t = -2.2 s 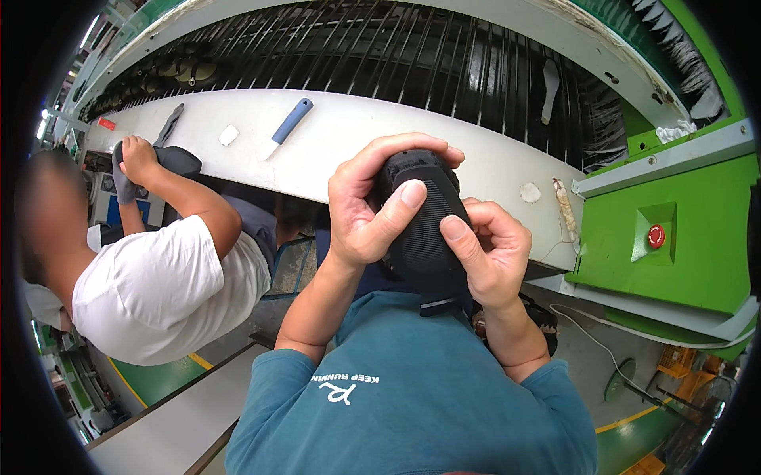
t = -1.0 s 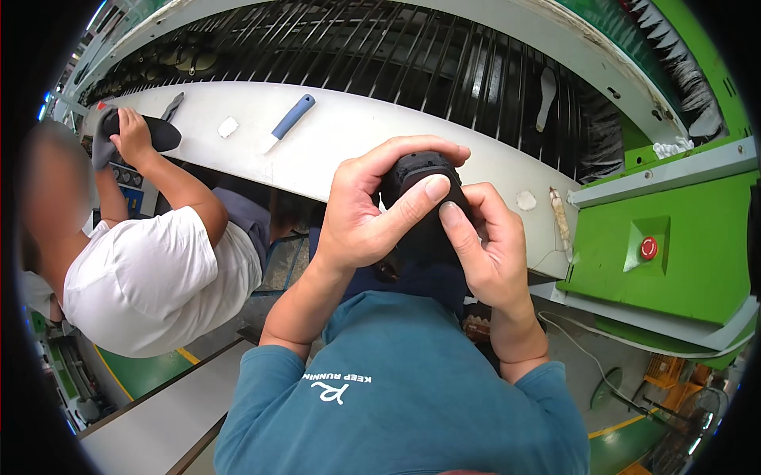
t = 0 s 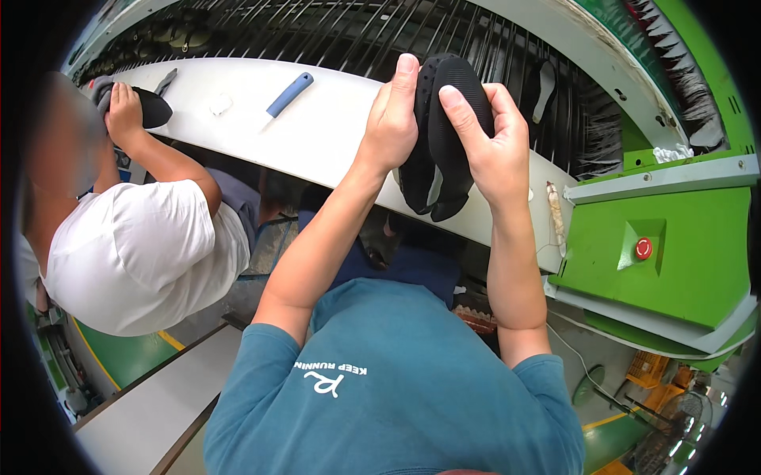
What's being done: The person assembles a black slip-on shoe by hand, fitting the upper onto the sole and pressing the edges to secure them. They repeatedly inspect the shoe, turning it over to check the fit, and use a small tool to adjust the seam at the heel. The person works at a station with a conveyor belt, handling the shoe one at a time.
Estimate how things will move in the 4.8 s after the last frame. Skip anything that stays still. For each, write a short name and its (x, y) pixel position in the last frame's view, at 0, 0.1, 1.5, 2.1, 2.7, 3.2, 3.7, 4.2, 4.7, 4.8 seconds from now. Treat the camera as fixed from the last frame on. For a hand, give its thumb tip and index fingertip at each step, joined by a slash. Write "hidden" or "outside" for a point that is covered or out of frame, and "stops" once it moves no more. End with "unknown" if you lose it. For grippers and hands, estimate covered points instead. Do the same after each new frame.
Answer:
black and olive slip-on shoe with sole: (442, 133) (440, 131) (371, 196) (367, 214) (433, 235) (439, 230) (429, 222) (373, 171) (419, 135) (429, 139)
left hand: (400, 55)/(455, 82) (400, 53)/(453, 81) (356, 193)/(367, 154) (358, 220)/(362, 183) (466, 259)/(475, 212) (461, 262)/(478, 199) (443, 247)/(461, 189) (292, 142)/(318, 133) (415, 100)/(388, 68) (442, 112)/(407, 58)
right hand: (445, 93)/(456, 105) (444, 92)/(455, 103) (377, 203)/(394, 195) (372, 228)/(418, 228) (455, 249)/(474, 237) (462, 244)/(474, 231) (453, 233)/(468, 224) (447, 205)/(444, 177) (413, 164)/(451, 137) (430, 178)/(468, 155)

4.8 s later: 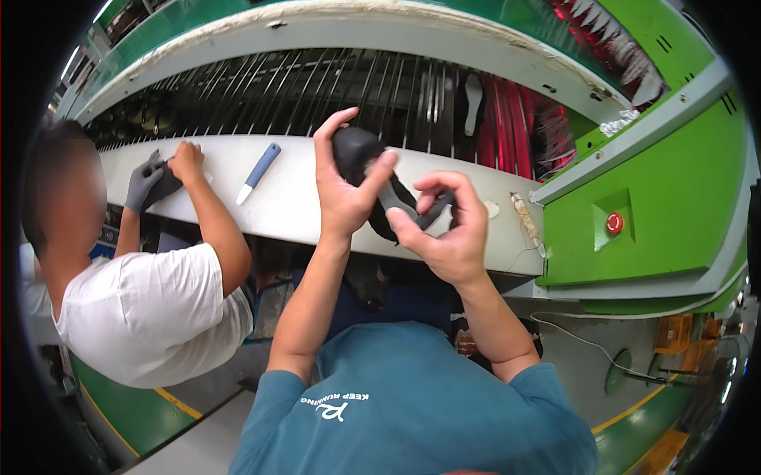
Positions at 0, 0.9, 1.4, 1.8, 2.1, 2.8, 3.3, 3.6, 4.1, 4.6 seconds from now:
black and olive slip-on shoe with sole: (383, 184) (361, 170) (355, 171) (355, 174) (358, 177) (348, 186) (365, 213) (367, 216) (359, 222) (361, 224)
left hand: (390, 158)/(352, 118) (319, 115)/(342, 97) (281, 122)/(335, 103) (282, 122)/(337, 105) (339, 125)/(338, 104) (356, 183)/(332, 134) (381, 229)/(351, 158) (349, 196)/(337, 145) (354, 192)/(335, 148) (368, 214)/(351, 151)
right hand: (390, 217)/(418, 189) (344, 190)/(380, 147) (332, 177)/(367, 137) (334, 176)/(366, 137) (339, 178)/(369, 138) (347, 220)/(368, 168) (383, 220)/(394, 205) (358, 193)/(368, 176) (360, 195)/(360, 168) (360, 213)/(351, 139)

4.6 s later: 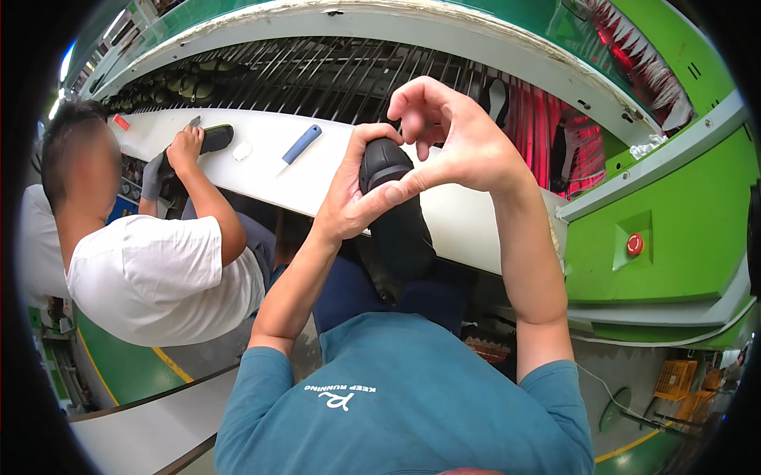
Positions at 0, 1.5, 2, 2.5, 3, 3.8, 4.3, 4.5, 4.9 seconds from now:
black and olive slip-on shoe with sole: (392, 199) (372, 223) (381, 218) (382, 219) (389, 218) (407, 206) (404, 213) (404, 212) (416, 200)
left hand: (401, 190)/(392, 133) (346, 219)/(327, 196) (369, 214)/(331, 186) (375, 217)/(331, 185) (376, 214)/(333, 182) (385, 240)/(378, 208) (385, 230)/(384, 207) (387, 227)/(385, 207) (404, 211)/(401, 185)
right hand: (394, 187)/(394, 119) (360, 225)/(372, 220) (398, 231)/(408, 219) (398, 222)/(407, 197) (428, 214)/(423, 197) (411, 228)/(439, 189) (413, 224)/(433, 213) (413, 222)/(434, 213) (423, 213)/(439, 205)

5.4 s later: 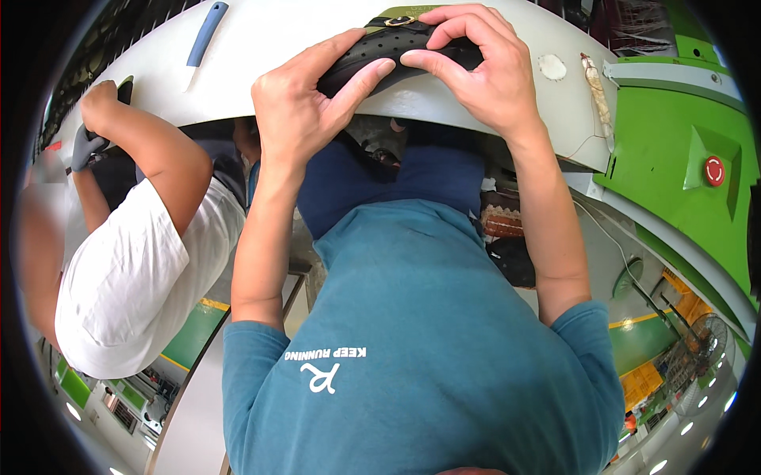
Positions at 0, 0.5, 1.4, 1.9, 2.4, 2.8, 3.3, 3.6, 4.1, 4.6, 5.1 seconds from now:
black and olive slip-on shoe with sole: (395, 50) (390, 44) (385, 24) (376, 20) (393, 14) (380, 28) hidden hidden hidden hidden hidden
left hand: (384, 65)/(359, 33) (362, 50)/(348, 28) (386, 32)/(364, 1) (364, 11)/(348, 3) outside/(337, 13) (268, 9)/(295, 13) (305, 15)/(304, 19) (303, 15)/(301, 18) (305, 20)/(302, 21) (326, 15)/(320, 17) (320, 20)/(315, 22)
right hand: (418, 57)/(449, 41) (414, 52)/(441, 24) (409, 23)/outside outside outside outside unknown

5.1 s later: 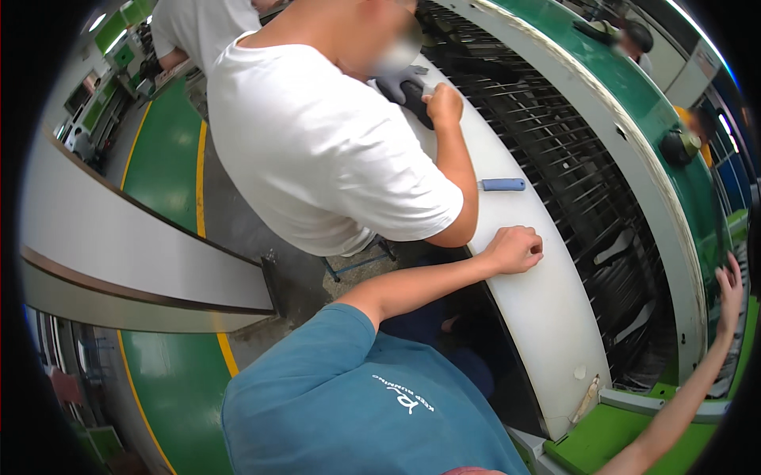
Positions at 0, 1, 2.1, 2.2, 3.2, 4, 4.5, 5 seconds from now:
black and olive shoe upper with gray underside: hidden (606, 246) (575, 308) (573, 310) (587, 314) (591, 325) (590, 326) (605, 323)
loose black shoe sole: (721, 237) hidden (734, 309) (727, 323) (563, 367) stops
small tape-wrapped pointed tool: (585, 400) (585, 400) (585, 400) (585, 400) (585, 400) (638, 417) (667, 362) (663, 341)
left hand: (535, 255)/(531, 252) (612, 239)/(607, 233) (564, 322)/(591, 294) (562, 324)/(588, 296) (610, 306)/(617, 291) (613, 329)/(625, 314) (611, 336)/(623, 318) (618, 319)/(631, 311)
right hand: (718, 263)/(723, 248) (715, 236)/(712, 239) (705, 317)/(703, 302) (692, 324)/(693, 312) (562, 359)/(582, 358) (658, 420)/(667, 404) (708, 411)/(697, 372) (719, 376)/(695, 346)

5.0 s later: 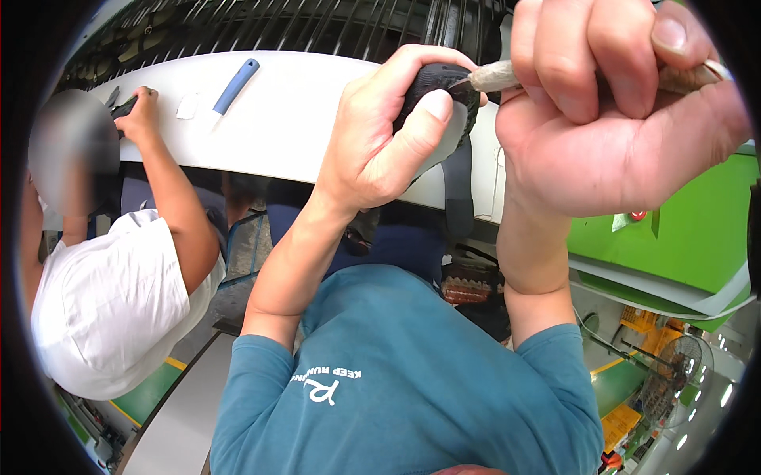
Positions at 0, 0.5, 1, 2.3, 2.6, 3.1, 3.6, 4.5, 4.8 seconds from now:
black and olive shoe upper with gray underside: (435, 119) (423, 117) (428, 126) (415, 109) (424, 122) (429, 115) (432, 119) (437, 118) (440, 111)
small tape-wrapped pointed tool: (577, 76) hidden hidden (668, 32) hidden hidden (723, 101) hidden hidden
left hand: (451, 96)/(468, 66) (439, 76)/(445, 48) (448, 89)/(453, 56) (436, 64)/(430, 33) (453, 88)/(444, 53) (456, 83)/(448, 46) (462, 80)/(460, 46) (472, 81)/(467, 43) (451, 80)/(459, 42)

